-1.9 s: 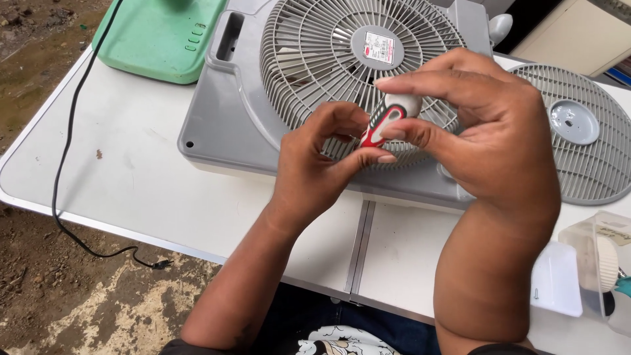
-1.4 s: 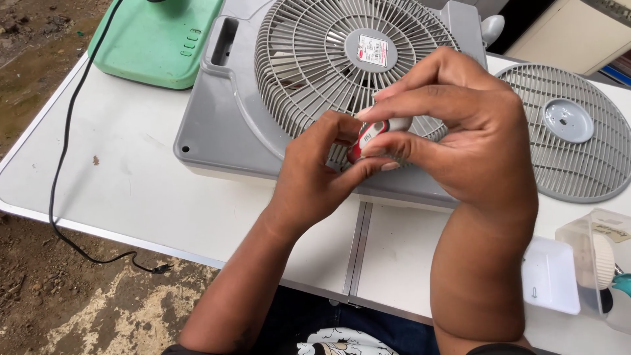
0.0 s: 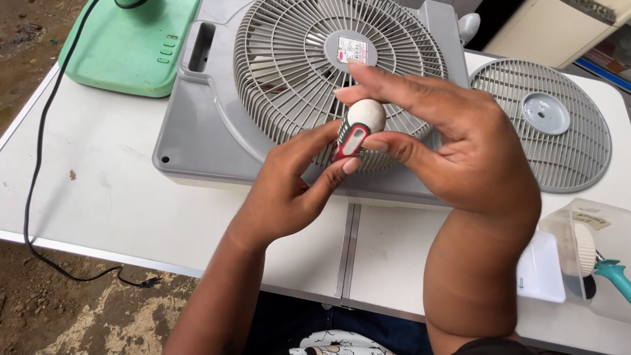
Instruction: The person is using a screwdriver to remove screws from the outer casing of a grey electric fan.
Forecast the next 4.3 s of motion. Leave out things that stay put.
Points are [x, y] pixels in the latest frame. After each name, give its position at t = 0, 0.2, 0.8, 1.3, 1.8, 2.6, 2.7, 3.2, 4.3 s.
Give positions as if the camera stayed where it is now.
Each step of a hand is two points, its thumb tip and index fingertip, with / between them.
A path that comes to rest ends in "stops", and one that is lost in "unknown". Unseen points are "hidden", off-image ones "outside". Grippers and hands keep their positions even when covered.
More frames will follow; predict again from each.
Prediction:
left hand: [355, 163]/[352, 131] [364, 165]/[338, 140] [357, 160]/[356, 135] [351, 162]/[344, 141] [366, 161]/[343, 140] [364, 166]/[336, 151] [364, 168]/[347, 141] [361, 165]/[357, 136] [360, 160]/[347, 129]
right hand: [365, 141]/[355, 76] [351, 146]/[344, 85] [371, 139]/[357, 73] [352, 154]/[348, 70] [346, 133]/[355, 61] [340, 139]/[345, 81] [348, 139]/[350, 87] [368, 132]/[372, 66] [348, 109]/[361, 57]

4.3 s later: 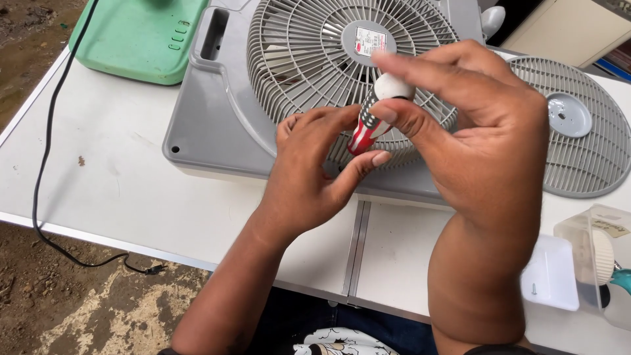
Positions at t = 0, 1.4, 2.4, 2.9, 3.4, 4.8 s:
left hand: [379, 155]/[367, 122] [377, 147]/[365, 125] [384, 159]/[355, 131] [390, 163]/[359, 126] [383, 156]/[370, 116] [382, 145]/[369, 111]
right hand: [374, 101]/[390, 46] [386, 114]/[386, 57] [380, 116]/[376, 70] [364, 116]/[371, 76] [375, 117]/[389, 57] [381, 103]/[380, 51]

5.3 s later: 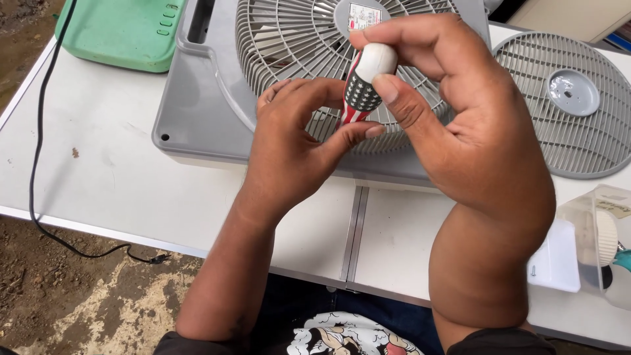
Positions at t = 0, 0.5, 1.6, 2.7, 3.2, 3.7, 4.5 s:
stars-and-stripes screwdriver: [358, 105] [364, 101] [365, 104] [367, 111] [365, 108] [369, 125] [374, 119]
left hand: [379, 130]/[354, 107] [369, 124]/[357, 92] [380, 123]/[350, 101] [381, 133]/[356, 92] [376, 132]/[359, 98] [383, 142]/[362, 115] [380, 139]/[367, 96]
right hand: [379, 80]/[371, 29] [388, 61]/[390, 20] [366, 95]/[391, 39] [363, 97]/[378, 44] [370, 101]/[370, 41] [362, 107]/[364, 67] [370, 74]/[405, 34]

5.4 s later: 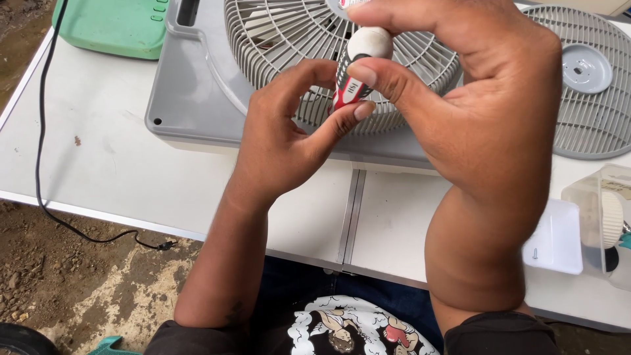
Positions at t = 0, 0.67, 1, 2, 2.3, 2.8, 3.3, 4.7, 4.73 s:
left hand: [365, 107]/[346, 83] [367, 109]/[347, 75] [363, 105]/[353, 67] [358, 107]/[348, 82] [362, 110]/[349, 77] [357, 106]/[348, 77] [357, 111]/[338, 77] [359, 107]/[347, 86] [356, 105]/[351, 85]
right hand: [342, 53]/[361, 21] [356, 40]/[363, 24] [347, 43]/[380, 18] [372, 33]/[369, 18] [339, 59]/[351, 26] [352, 49]/[363, 33] [344, 72]/[357, 29] [348, 77]/[356, 49] [348, 80]/[358, 50]

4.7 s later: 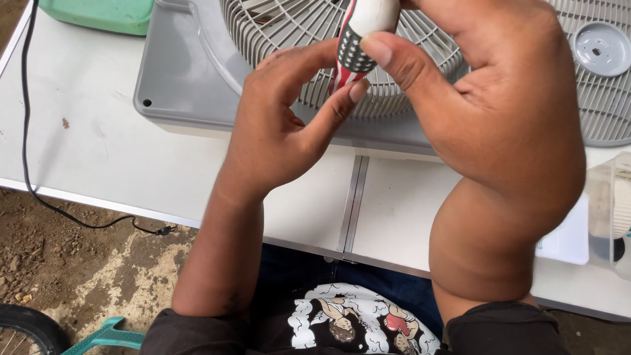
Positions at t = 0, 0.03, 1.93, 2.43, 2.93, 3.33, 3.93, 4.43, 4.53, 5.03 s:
stars-and-stripes screwdriver: [351, 65] [352, 65] hidden hidden outside [467, 142] [603, 213] outside [592, 94] [513, 73]
small metal screw: hidden hidden hidden [336, 84] [365, 97] [464, 162] [544, 214] [530, 216] stops
left hand: [367, 88]/[354, 64] [363, 86]/[358, 63] [333, 99]/[302, 38] [348, 96]/[334, 98] [373, 111]/[359, 107] [404, 129]/[390, 128] [387, 144]/[387, 144] [394, 135]/[400, 130] [401, 136]/[406, 133] [406, 232]/[379, 225]

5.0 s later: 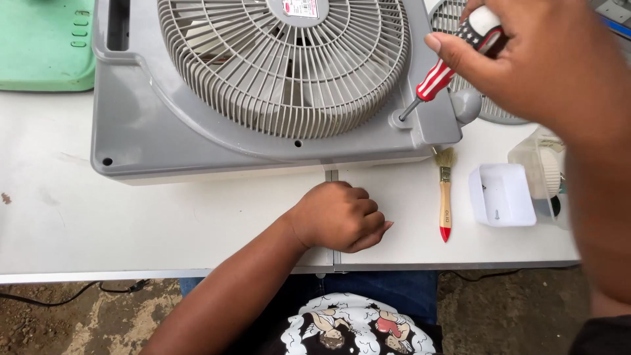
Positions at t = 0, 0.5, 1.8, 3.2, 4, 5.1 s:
stars-and-stripes screwdriver: [444, 69] [429, 80] [442, 77] [448, 77] [441, 79] [449, 72]
left hand: [387, 224]/[360, 223] [371, 205]/[366, 197] [373, 200]/[368, 193] stops
right hand: [438, 42]/[477, 34] [422, 77]/[452, 40] [446, 89]/[443, 70] [452, 89]/[460, 65] [432, 83]/[457, 78] [471, 79]/[464, 49]

